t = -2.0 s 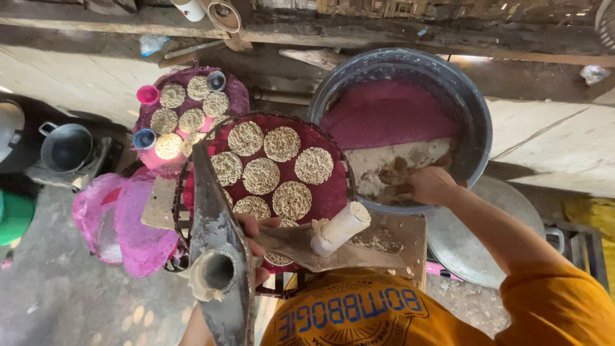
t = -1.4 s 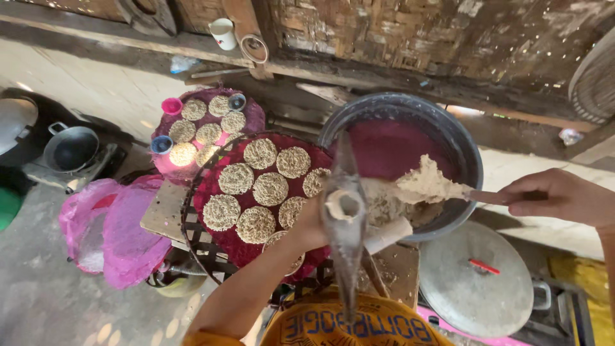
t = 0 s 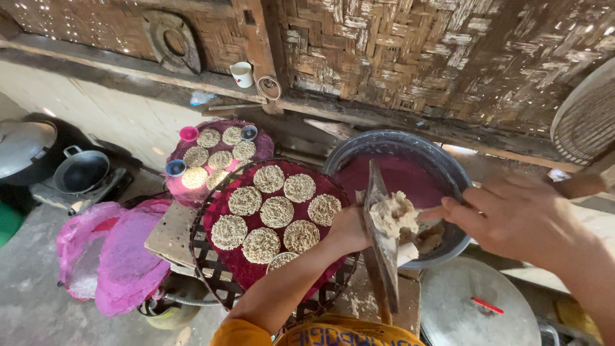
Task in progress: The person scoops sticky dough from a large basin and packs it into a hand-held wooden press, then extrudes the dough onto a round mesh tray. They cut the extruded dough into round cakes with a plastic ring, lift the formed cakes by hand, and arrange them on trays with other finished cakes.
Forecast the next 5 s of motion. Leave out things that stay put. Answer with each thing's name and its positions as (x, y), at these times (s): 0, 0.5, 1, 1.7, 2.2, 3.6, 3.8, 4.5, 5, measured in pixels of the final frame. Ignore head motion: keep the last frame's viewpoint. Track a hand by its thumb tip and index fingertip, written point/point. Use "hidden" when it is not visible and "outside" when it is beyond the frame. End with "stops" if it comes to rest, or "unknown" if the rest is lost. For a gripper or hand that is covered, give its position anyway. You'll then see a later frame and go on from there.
wooden press half with metal barrel: (381, 226) (362, 213) (379, 213) (369, 185) (378, 189) (305, 167) (310, 196) (308, 240) (300, 249)
wooden press half with white plunger: (382, 267) (378, 262) (381, 261) (389, 230) (396, 232) (377, 222) (377, 236) (330, 223) (335, 222)
wooden spatula: (428, 213) (445, 181) (434, 201) (460, 165) (438, 193) hidden hidden hidden hidden
lump of sticky dough: (394, 214) (372, 197) (384, 204) (368, 168) (380, 179) (305, 164) (308, 195) hidden hidden
left hand: (378, 229)/(374, 219) (368, 215)/(364, 200) (375, 220)/(372, 206) (373, 186)/(368, 185) (380, 190)/(376, 179) (317, 155)/(336, 141) (320, 190)/(329, 155) (314, 257)/(306, 231) (257, 256)/(263, 181)
right hand: (460, 221)/(450, 205) (487, 192)/(484, 179) (469, 207)/(463, 189) (483, 202)/(481, 190) (466, 218)/(470, 216) (407, 252)/(402, 229) (385, 256)/(363, 236) (340, 276)/(342, 228) (410, 287)/(365, 265)

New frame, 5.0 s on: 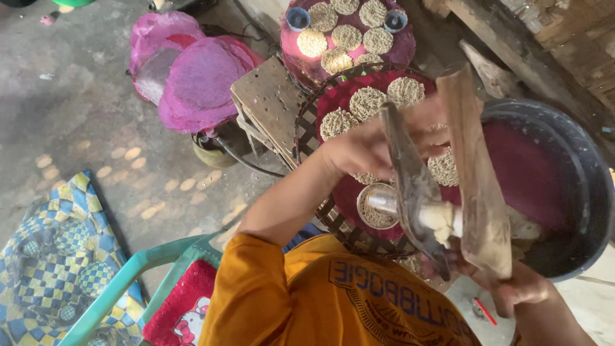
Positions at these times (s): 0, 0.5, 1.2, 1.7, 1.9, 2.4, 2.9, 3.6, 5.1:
wooden press half with metal barrel: (416, 197) (421, 195) (404, 211) (420, 216) (496, 205) (518, 221) (510, 213) stops
wooden press half with white plunger: (480, 197) (476, 189) (441, 202) (457, 210) (556, 199) (552, 214) (533, 212) (534, 221) (534, 221)
white plastic ring: (379, 206) (379, 206) (379, 206) (379, 206) (379, 206) (380, 208) (386, 206) (457, 280) hidden
left hand: (390, 187)/(450, 109) (392, 86)/(425, 71) (352, 100)/(377, 104) (361, 94)/(407, 101) (398, 154)/(417, 127) (368, 235)/(403, 180) (369, 229)/(396, 161) (333, 186)/(307, 134) (205, 115)/(206, 110)
right hand: (505, 297)/(451, 241) (520, 253)/(450, 223) (480, 262)/(449, 254) (493, 279)/(471, 268) (546, 274)/(513, 255) (545, 231)/(528, 222) (533, 235)/(505, 234) (461, 275)/(455, 268) (281, 122)/(292, 107)

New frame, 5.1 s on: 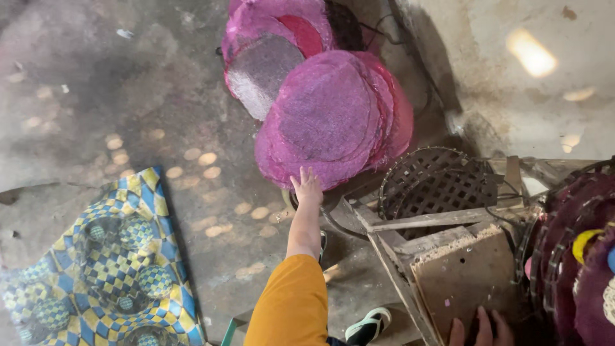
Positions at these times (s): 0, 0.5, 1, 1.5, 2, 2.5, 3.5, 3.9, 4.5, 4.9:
round pink mesh sheet: (322, 111) (322, 111) (326, 114) (327, 112) (379, 115) (505, 296) outside outside outside outside
left hand: (318, 183)/(318, 168) (336, 160)/(334, 147) (331, 147)/(336, 135) (340, 146)/(341, 143) (352, 118)/(367, 104) outside outside outside outside outside

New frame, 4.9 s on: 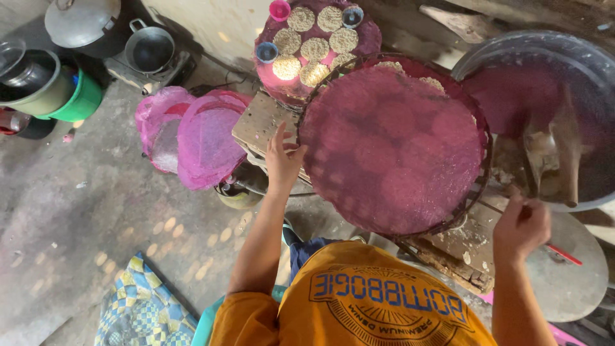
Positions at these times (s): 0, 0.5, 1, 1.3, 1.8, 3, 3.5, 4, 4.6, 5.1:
white plastic ring: hidden hidden hidden hidden (490, 245) (466, 260) (456, 256) (439, 221) (311, 180) (295, 177)
round pink mesh sheet: (392, 149) (389, 149) (389, 149) (389, 149) (389, 149) (395, 162) (393, 158) (385, 149) (381, 152) (390, 155)
left hand: (304, 148)/(283, 122) (303, 144)/(284, 118) (300, 145)/(282, 120) (298, 147)/(280, 124) (295, 153)/(278, 134) (373, 58)/(363, 47) (377, 51)/(364, 44) (400, 123)/(398, 121) (285, 172)/(297, 164) (267, 171)/(278, 161)
right hand: (511, 197)/(515, 200) (458, 206)/(462, 208) (457, 207)/(467, 207) (464, 205)/(470, 208) (498, 234)/(499, 229) (475, 247)/(477, 245) (470, 251)/(474, 249) (463, 218)/(466, 215) (486, 139)/(491, 141) (488, 138)/(497, 138)

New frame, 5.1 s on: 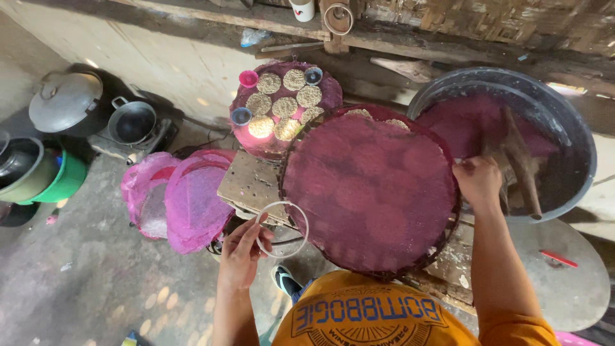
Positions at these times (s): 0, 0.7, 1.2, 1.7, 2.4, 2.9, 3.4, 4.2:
white plastic ring: (282, 230) (278, 227) (278, 232) (268, 235) (251, 204) (265, 194) (256, 196) (261, 199)
left hand: (254, 228)/(264, 216) (252, 223)/(263, 212) (252, 226)/(262, 216) (242, 230)/(252, 220) (280, 192)/(278, 187) (296, 185)/(289, 186) stops
right hand: (454, 164)/(462, 162) (454, 176)/(465, 174) (440, 128)/(448, 121) (453, 132)/(462, 126) (461, 184)/(473, 187) (457, 185)/(466, 185) (454, 187)/(467, 175) (432, 198)/(441, 167)

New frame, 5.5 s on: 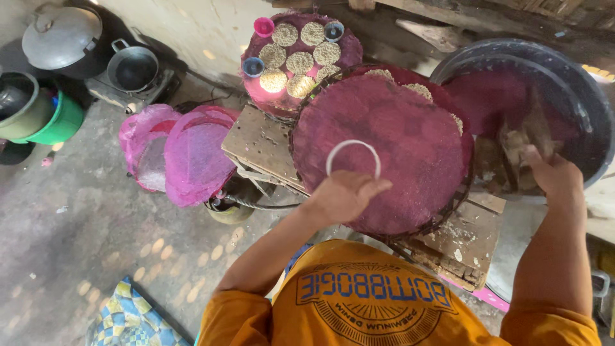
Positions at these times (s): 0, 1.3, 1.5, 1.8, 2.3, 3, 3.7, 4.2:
wooden press half with metal barrel: (514, 149) (394, 202) (402, 207) (410, 195) (389, 190) (399, 201) (394, 202) (314, 179)
wooden press half with white plunger: (538, 130) (432, 187) (439, 190) (437, 182) (406, 179) (421, 199) (409, 192) (323, 178)
white plastic ring: (353, 163) (378, 203) stops
left hand: (366, 189)/(381, 178) (301, 129)/(360, 67) (324, 135)/(361, 70) (318, 105)/(360, 84) (296, 110)/(324, 99) (319, 119)/(345, 126) (299, 111)/(336, 109) (352, 179)/(340, 158)
right hand: (523, 146)/(547, 150) (518, 244)/(463, 238) (500, 218)/(450, 233) (485, 199)/(462, 215) (453, 200)/(444, 222) (466, 224)/(478, 251) (455, 218)/(452, 238) (410, 195)/(411, 190)

